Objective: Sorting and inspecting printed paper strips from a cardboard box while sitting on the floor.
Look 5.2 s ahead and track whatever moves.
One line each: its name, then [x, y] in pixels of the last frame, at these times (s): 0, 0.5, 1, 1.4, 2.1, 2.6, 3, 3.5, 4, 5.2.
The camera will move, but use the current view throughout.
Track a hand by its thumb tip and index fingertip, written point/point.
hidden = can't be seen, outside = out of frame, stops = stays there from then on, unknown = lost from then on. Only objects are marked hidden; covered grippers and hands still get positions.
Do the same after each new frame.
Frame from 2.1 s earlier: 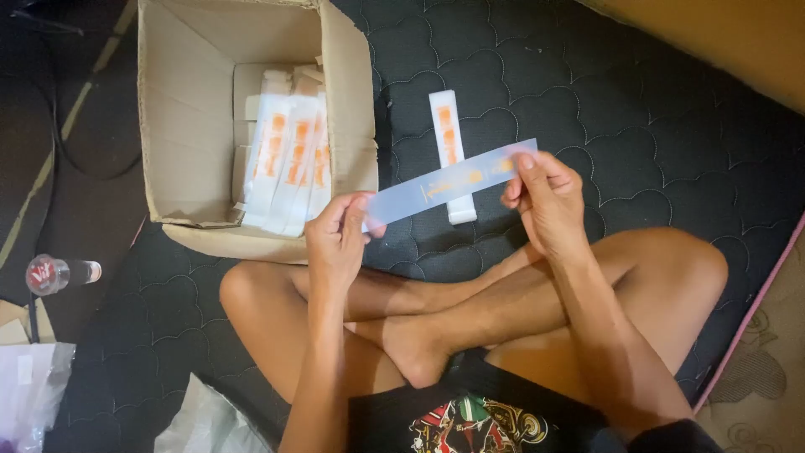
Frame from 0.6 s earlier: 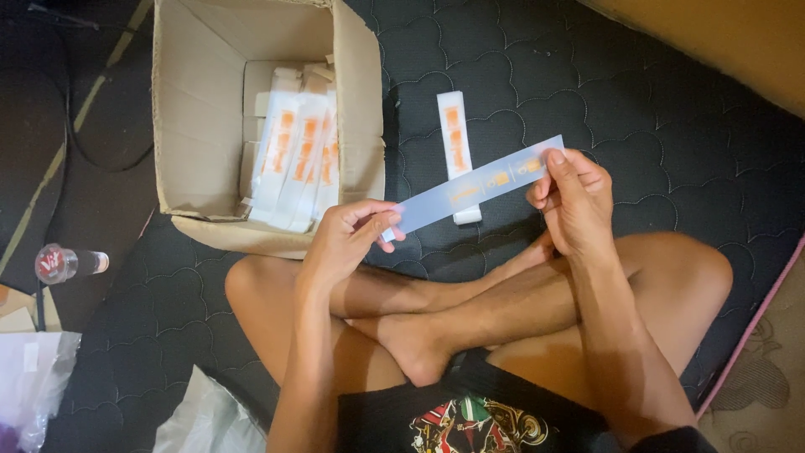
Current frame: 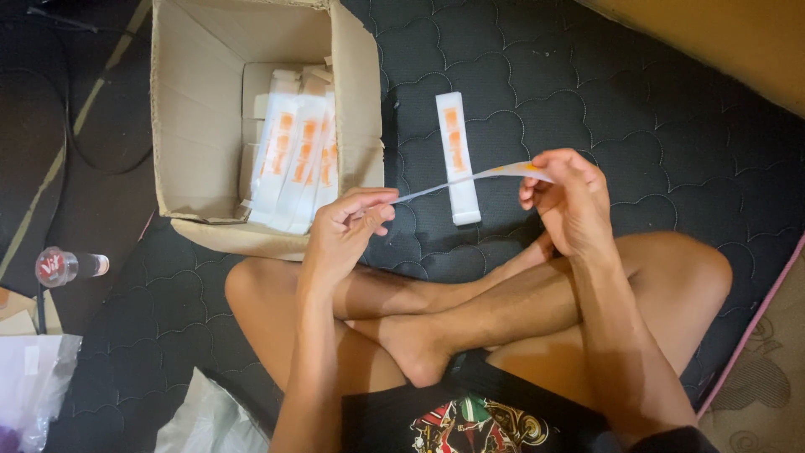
translucent strip with orange print: [468, 177] [467, 182] [461, 182] [461, 179] [462, 183] [592, 215] [677, 287] [614, 239] [463, 172] [453, 229]
left hand: [390, 209]/[394, 195] [395, 213]/[390, 182] [388, 215]/[390, 181] [389, 210]/[391, 196] [377, 200]/[389, 192] [490, 215]/[502, 193] [574, 265]/[601, 246] [498, 231]/[517, 217] [375, 202]/[393, 189] [404, 175]/[425, 157]
right hand: [550, 162]/[535, 160] [541, 167]/[551, 134] [536, 168]/[549, 134] [535, 168]/[550, 133] [538, 165]/[554, 131] [711, 200]/[719, 180] outside [758, 233]/[760, 215] [552, 126]/[561, 99] [455, 199]/[450, 209]

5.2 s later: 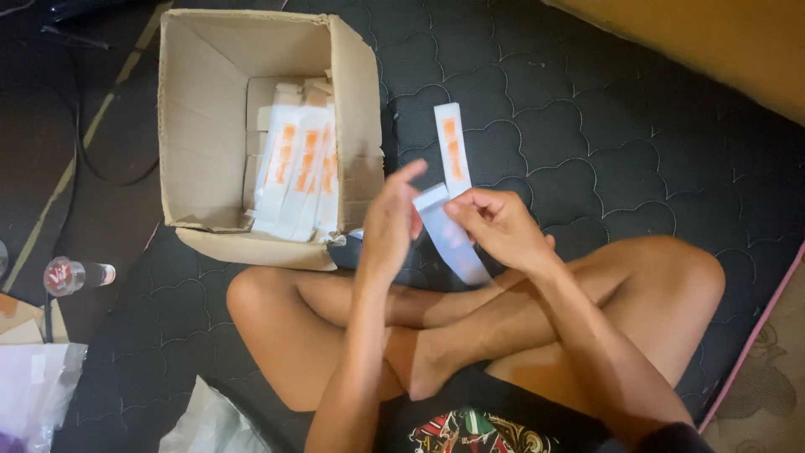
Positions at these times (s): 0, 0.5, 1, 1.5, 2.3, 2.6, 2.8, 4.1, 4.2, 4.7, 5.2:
translucent strip with orange print: [449, 238] [415, 214] [415, 263] [456, 230] [464, 220] [460, 219] [455, 223] [313, 267] [313, 270] [357, 229] [431, 165]
left hand: [399, 186]/[421, 168] [371, 136]/[395, 135] [449, 202]/[451, 182] [443, 241]/[457, 247] [435, 260]/[423, 221] [474, 222]/[472, 216] [459, 220]/[468, 213] [255, 237]/[281, 270] [252, 238]/[281, 273] [283, 208]/[327, 220] [371, 132]/[403, 128]
right hand: [450, 208]/[446, 218] [450, 276]/[449, 290] [480, 200]/[461, 184] [506, 172]/[504, 179] [517, 180]/[518, 167] [493, 197]/[480, 176] [505, 198]/[481, 185] [335, 258]/[328, 249] [333, 260]/[328, 251] [373, 227]/[365, 219] [446, 163]/[438, 160]

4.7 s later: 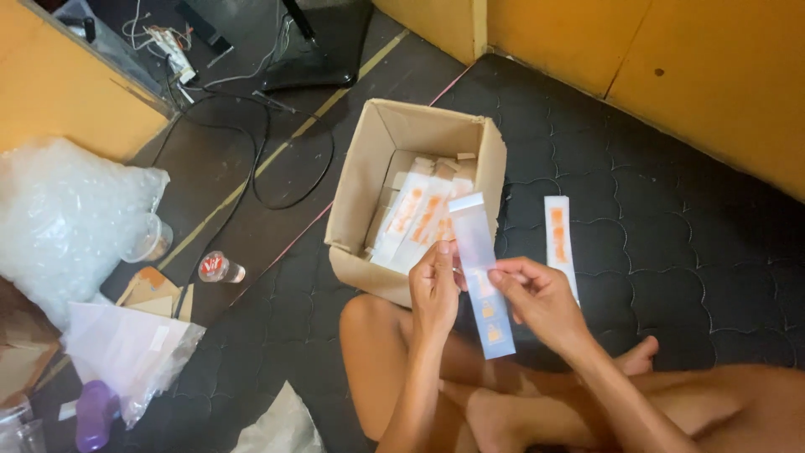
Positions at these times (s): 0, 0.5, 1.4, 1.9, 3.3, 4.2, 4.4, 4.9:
translucent strip with orange print: [482, 276] [554, 237] [581, 235] [580, 237] [590, 234] stops
left hand: [441, 242]/[468, 260] [515, 200]/[538, 203] [554, 185]/[581, 194] [555, 187]/[584, 200] [560, 192]/[587, 201] [562, 191]/[586, 202] [563, 191]/[587, 202] [572, 192]/[591, 205]
right hand: [497, 277]/[490, 269] [569, 239]/[560, 235] [596, 235]/[582, 232] [596, 236]/[582, 233] [604, 234]/[592, 229] stops

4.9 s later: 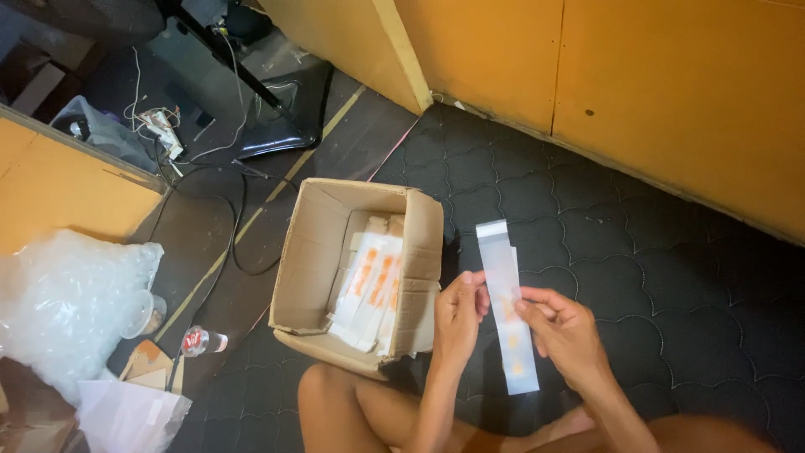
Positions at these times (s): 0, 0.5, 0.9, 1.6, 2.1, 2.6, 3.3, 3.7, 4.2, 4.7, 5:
translucent strip with orange print: [507, 307] [507, 308] [506, 309] [504, 308] [496, 303] [483, 300] [509, 329] [509, 337] [510, 342] [515, 336] [520, 328]
left hand: [467, 276]/[498, 280] [473, 276]/[498, 292] [490, 282]/[500, 297] [489, 283]/[498, 300] [483, 282]/[494, 292] [467, 278]/[492, 293] [503, 303]/[508, 331] [511, 307]/[515, 338] [514, 308]/[519, 338] [515, 334]/[517, 345] [503, 344]/[506, 352]
right hand: [518, 306]/[512, 296] [519, 306]/[512, 297] [519, 307]/[514, 302] [516, 309]/[513, 306] [510, 312]/[504, 317] [519, 305]/[507, 318] [537, 295]/[525, 314] [529, 297]/[514, 292] [528, 294]/[512, 296] [539, 288]/[523, 291] [556, 279]/[541, 276]

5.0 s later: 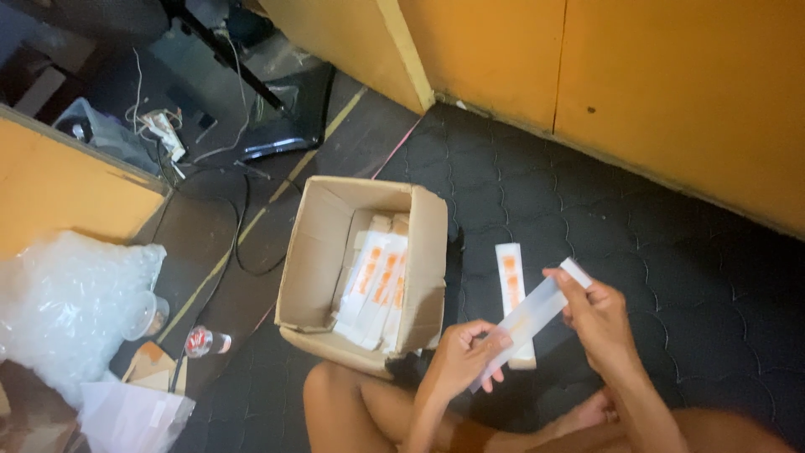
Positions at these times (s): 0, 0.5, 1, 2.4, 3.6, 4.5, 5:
translucent strip with orange print: [526, 322] [518, 317] [503, 312] [535, 285] [522, 298] [512, 320] [505, 340]
left hand: [508, 338]/[511, 347] [503, 336]/[501, 348] [501, 291]/[515, 301] [481, 297]/[487, 294] [478, 311]/[477, 299] [527, 304]/[527, 302] [529, 305]/[535, 312]
right hand: [561, 274]/[546, 271] [533, 291]/[538, 320] [518, 281]/[514, 287] [559, 274]/[556, 282] [574, 270]/[557, 271] [559, 282]/[540, 286] [540, 289]/[534, 297]

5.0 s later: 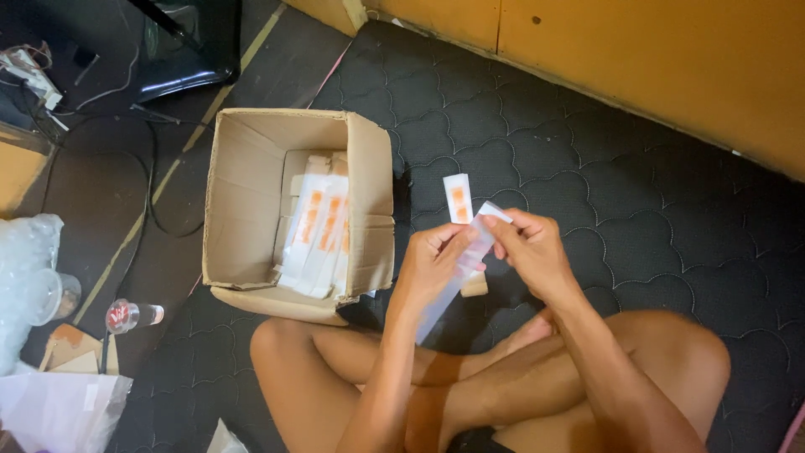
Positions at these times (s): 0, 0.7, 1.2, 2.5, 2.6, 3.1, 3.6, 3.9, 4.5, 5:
translucent strip with orange print: [458, 273] [495, 211] [477, 226] [472, 210] [470, 209] [470, 253] [480, 248] [493, 234] [487, 218] [488, 213]
left hand: [480, 234]/[486, 240] [410, 234]/[425, 233] [399, 241]/[414, 242] [423, 254]/[425, 239] [421, 256]/[424, 238] [461, 240]/[454, 214] [470, 247]/[474, 248] [436, 261]/[441, 256] [409, 243]/[413, 228] [415, 248]/[423, 237]
right hand: [490, 217]/[484, 227] [538, 192]/[529, 205] [524, 195]/[500, 210] [525, 214]/[551, 173] [520, 217]/[546, 177] [480, 246]/[481, 234] [496, 226]/[494, 233] [542, 190]/[542, 194] [551, 185]/[547, 194] [552, 188]/[563, 168]

